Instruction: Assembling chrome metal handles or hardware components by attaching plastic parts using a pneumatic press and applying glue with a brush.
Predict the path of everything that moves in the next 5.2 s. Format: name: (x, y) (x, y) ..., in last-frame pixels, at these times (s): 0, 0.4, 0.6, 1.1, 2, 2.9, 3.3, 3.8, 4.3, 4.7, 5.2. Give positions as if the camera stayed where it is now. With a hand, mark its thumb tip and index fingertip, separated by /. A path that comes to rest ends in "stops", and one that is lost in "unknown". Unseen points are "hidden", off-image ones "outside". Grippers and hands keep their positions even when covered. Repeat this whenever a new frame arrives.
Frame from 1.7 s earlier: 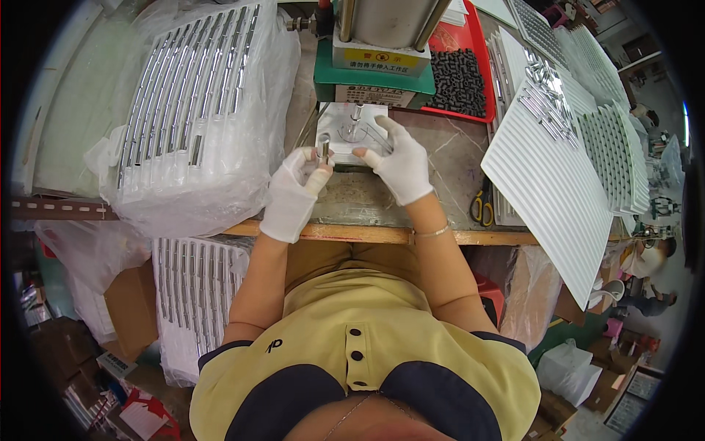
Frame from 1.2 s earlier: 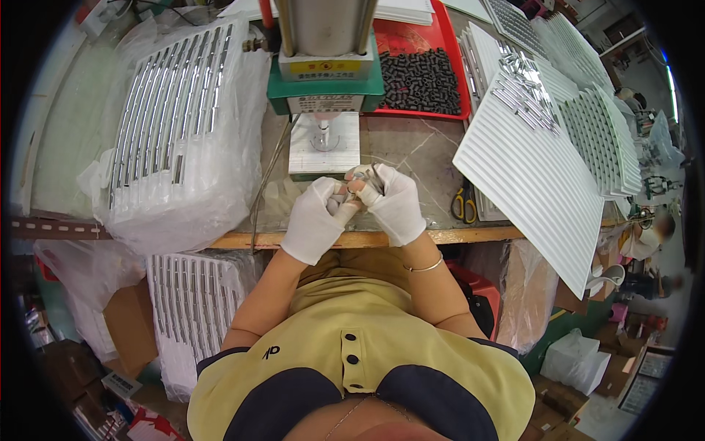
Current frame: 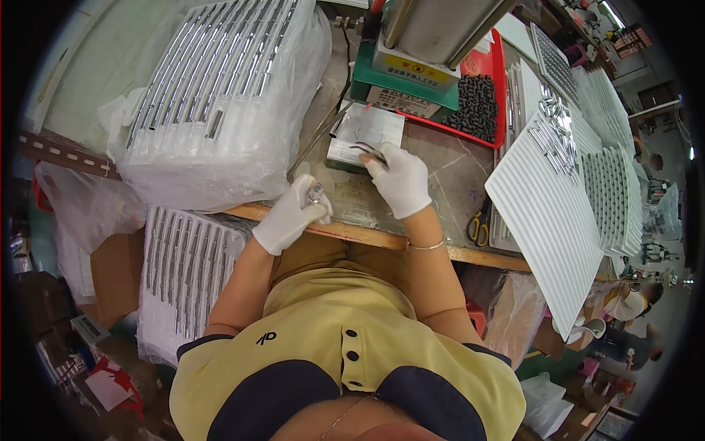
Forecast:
metal tweezers: (369, 151) (337, 121) (394, 127) (454, 158) (462, 159) (397, 185) (381, 182) (376, 185) (366, 233) (387, 228) (428, 187)
chrome tube: (315, 194) (314, 93) (323, 77) (326, 101) (335, 163) (337, 181) (336, 175) (350, 186) (332, 180) (339, 190) (348, 203)
chrome tube: (363, 122) (371, 127) (375, 129) (422, 159) (432, 173) (390, 193) (381, 195) (384, 202) (397, 200) (383, 198) (372, 206)
chrome inner sleeve: hidden hidden hidden hidden (368, 168) (363, 180) (358, 180) (368, 193) (371, 241) (379, 232) (402, 201)
left hand: (330, 205)/(314, 203) (311, 93)/(316, 97) (322, 83)/(318, 82) (315, 84)/(309, 78) (360, 187)/(371, 157) (354, 190)/(352, 177) (353, 188)/(351, 178) (369, 201)/(364, 193) (353, 189)/(354, 181) (380, 207)/(381, 187) (371, 219)/(365, 202)
right hand: (369, 159)/(376, 154) (354, 129)/(347, 123) (374, 142)/(382, 131) (418, 168)/(427, 153) (445, 176)/(427, 166) (392, 203)/(398, 190) (377, 203)/(384, 191) (370, 205)/(377, 192) (365, 234)/(376, 226) (366, 228)/(384, 223) (391, 203)/(398, 202)

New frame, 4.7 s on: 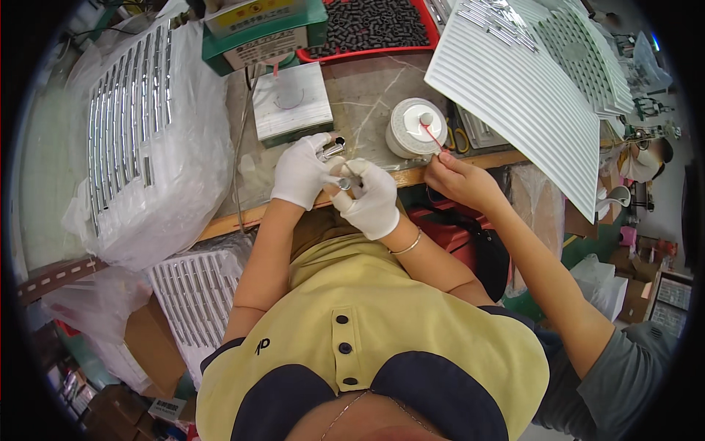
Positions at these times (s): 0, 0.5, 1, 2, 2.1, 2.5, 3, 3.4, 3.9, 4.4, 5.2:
white lidded mug: (415, 129) (415, 129) (415, 129) (415, 129) (415, 129) (415, 129) (415, 129) (422, 128) (424, 129) (420, 128) (498, 224)
metal tweezers: (350, 176) (368, 115) (331, 131) (350, 145) (352, 148) (383, 198) (480, 167) (469, 160) (458, 160) (448, 153) (516, 230)
chrome tube: (290, 161) (303, 169) (293, 172) (288, 88) (281, 92) (268, 168) (257, 189) (267, 192) (267, 192) (253, 182) (247, 168)
chrome tube: (333, 148) (317, 162) (307, 156) (290, 74) (292, 80) (291, 86) stops
chrome inner sleeve: (344, 184) (347, 142) hidden hidden hidden hidden hidden hidden hidden hidden hidden
left hand: (342, 158)/(335, 138) (332, 174)/(320, 161) (319, 171)/(307, 159) (305, 96)/(283, 80) (304, 96)/(279, 79) (286, 158)/(284, 161) (273, 173)/(275, 177) (280, 177)/(280, 182) (278, 176)/(277, 181) (263, 169)/(264, 168) (260, 158)/(259, 160)
right hand: (329, 186)/(345, 173) (336, 150)/(345, 144) (308, 169)/(319, 142) (331, 157)/(331, 149) (331, 160)/(333, 151) (360, 194)/(373, 190) (470, 152)/(461, 156) (456, 151)/(446, 150) (452, 154)/(436, 154) (435, 146)/(427, 164) (504, 229)/(500, 244)

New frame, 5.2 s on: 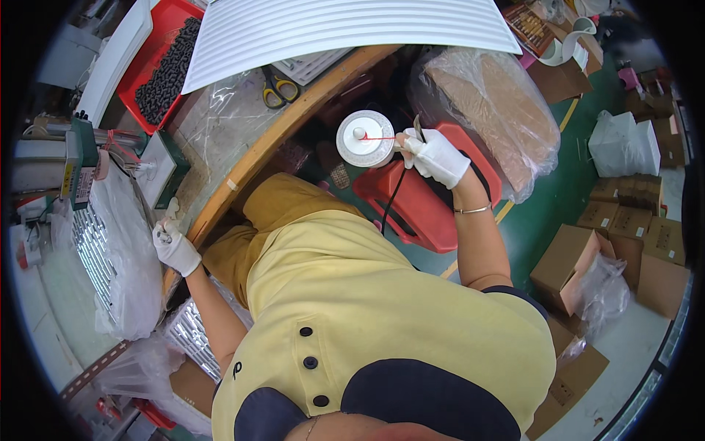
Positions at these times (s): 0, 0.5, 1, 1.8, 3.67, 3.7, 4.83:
white lidded mug: (366, 139) (373, 131) (419, 99) (492, 35) hidden hidden (105, 139)
white ridged tray with chrome parts: (347, 28) (347, 28) outside (312, 6) (213, 17) stops
metal tweezers: (418, 128) (415, 131) (462, 114) hidden hidden hidden (128, 90)
chrome tube: (164, 234) (184, 163) (244, 54) (180, 63) hidden hidden hidden
left hand: (167, 222)/(170, 223) (184, 195)/(190, 193) (272, 38)/(267, 62) (196, 45)/(202, 58) (178, 226)/(175, 221) (180, 226)/(176, 219) (180, 231)/(189, 222)
right hand: (398, 138)/(410, 156) (399, 136)/(404, 153) (446, 114)/(441, 130) (517, 61)/(508, 74) (172, 34)/(175, 50) (171, 30)/(172, 46) (129, 100)/(137, 109)

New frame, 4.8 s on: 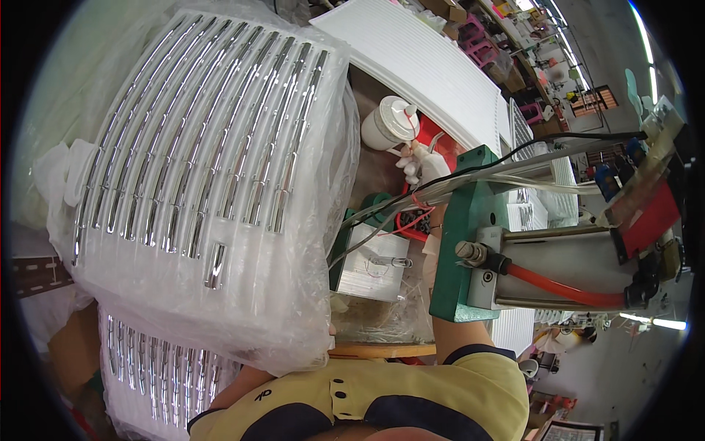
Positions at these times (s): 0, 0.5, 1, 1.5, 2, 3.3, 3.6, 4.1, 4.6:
metal tweezers: (434, 142) (425, 202) (411, 270) (393, 335) hidden (423, 214) (417, 217) (426, 246) (421, 291)
chrome tube: hidden hidden hidden hidden (381, 330) hidden (367, 316) (362, 287) (379, 297)
chrome tube: (216, 266) (216, 266) (216, 266) (216, 266) (216, 266) (289, 340) (388, 312) (384, 283) (400, 296)
left hand: (306, 307)/(321, 312) (294, 315)/(312, 322) (328, 321)/(329, 293) (374, 341)/(390, 300) (382, 345)/(388, 301) (306, 348)/(288, 320) (383, 325)/(380, 317) (378, 296)/(373, 284) (396, 307)/(394, 294)
right hand: (419, 139)/(407, 154) (405, 145)/(394, 159) (469, 228)/(460, 213) (382, 350)/(386, 340) (458, 317)/(430, 318) (433, 225)/(439, 225) (429, 225)/(436, 227) (445, 262)/(447, 261) (451, 312)/(453, 306)

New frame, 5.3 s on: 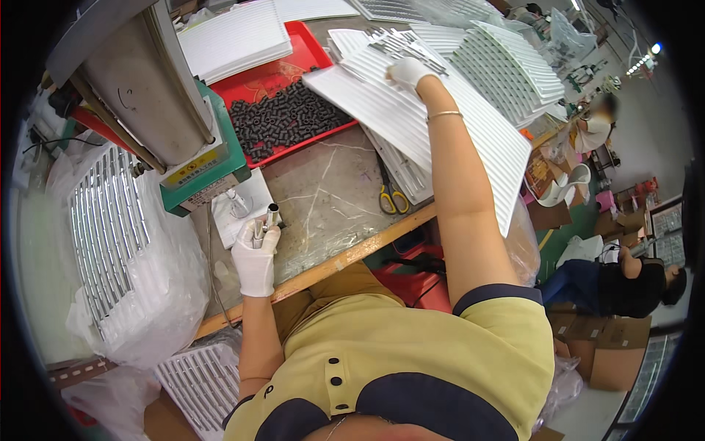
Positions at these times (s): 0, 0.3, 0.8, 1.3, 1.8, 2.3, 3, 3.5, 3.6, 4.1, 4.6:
metal tweezers: (292, 96) (295, 69) (329, 50) (366, 33) (406, 19) (446, 86) (428, 93) (398, 105) (313, 190) (285, 215) (242, 190)
chrome tube: (259, 230) (261, 236) (263, 245) (262, 246) (255, 233) (253, 234) (257, 241) (274, 225) (269, 230) (265, 240) (197, 218)
chrome tube: (237, 203) (237, 203) (237, 203) (237, 203) (237, 203) (237, 203) (237, 203) (237, 203) (237, 203) (237, 203) (215, 216)
chrome tube: (271, 216) (274, 220) (273, 235) (273, 236) (265, 224) (262, 223) (270, 233) (289, 208) (285, 213) (271, 231) (239, 207)
left hand: (275, 227)/(270, 217) (278, 231)/(273, 222) (279, 247)/(275, 236) (279, 247)/(274, 236) (271, 236)/(268, 227) (268, 233)/(264, 225) (274, 242)/(269, 230) (291, 225)/(288, 214) (289, 228)/(285, 217) (287, 231)/(277, 223) (211, 212)/(207, 205)
right hand: (385, 73)/(386, 78) (371, 65)/(382, 65) (303, 76)/(309, 66) (312, 52)/(316, 55) (400, 21)/(399, 20) (449, 80)/(443, 74) (434, 71)/(438, 70) (406, 106)/(402, 107) (338, 174)/(335, 167) (280, 229)/(277, 212) (242, 202)/(242, 183)

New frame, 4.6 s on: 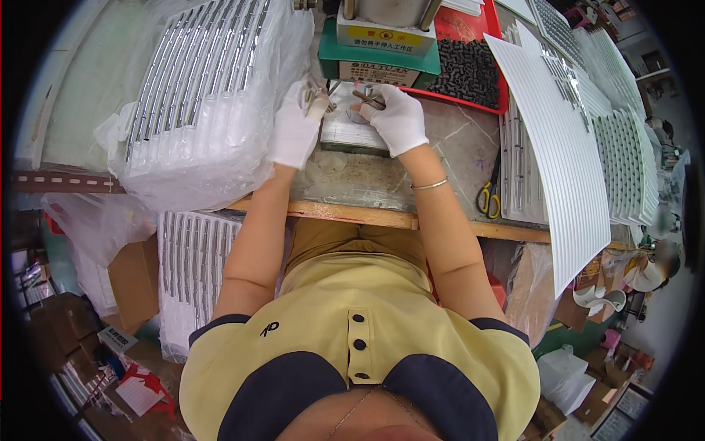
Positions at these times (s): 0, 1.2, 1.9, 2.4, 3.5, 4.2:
metal tweezers: (369, 99) (446, 141) (457, 123) (464, 154) hidden hidden
chrome tube: (328, 106) (374, 144) (380, 162) hidden hidden hidden
chrome tube: hidden hidden hidden hidden (348, 179) (354, 167)
left hand: (327, 100)/(324, 91) (372, 159)/(377, 160) (386, 180)/(387, 170) (192, 113)/(175, 111) (355, 178)/(349, 173) (357, 168)/(352, 162)
right hand: (361, 110)/(370, 94) (440, 155)/(427, 145) (452, 135)/(436, 120) (461, 157)/(458, 144) (416, 83)/(417, 79) (410, 72)/(417, 77)

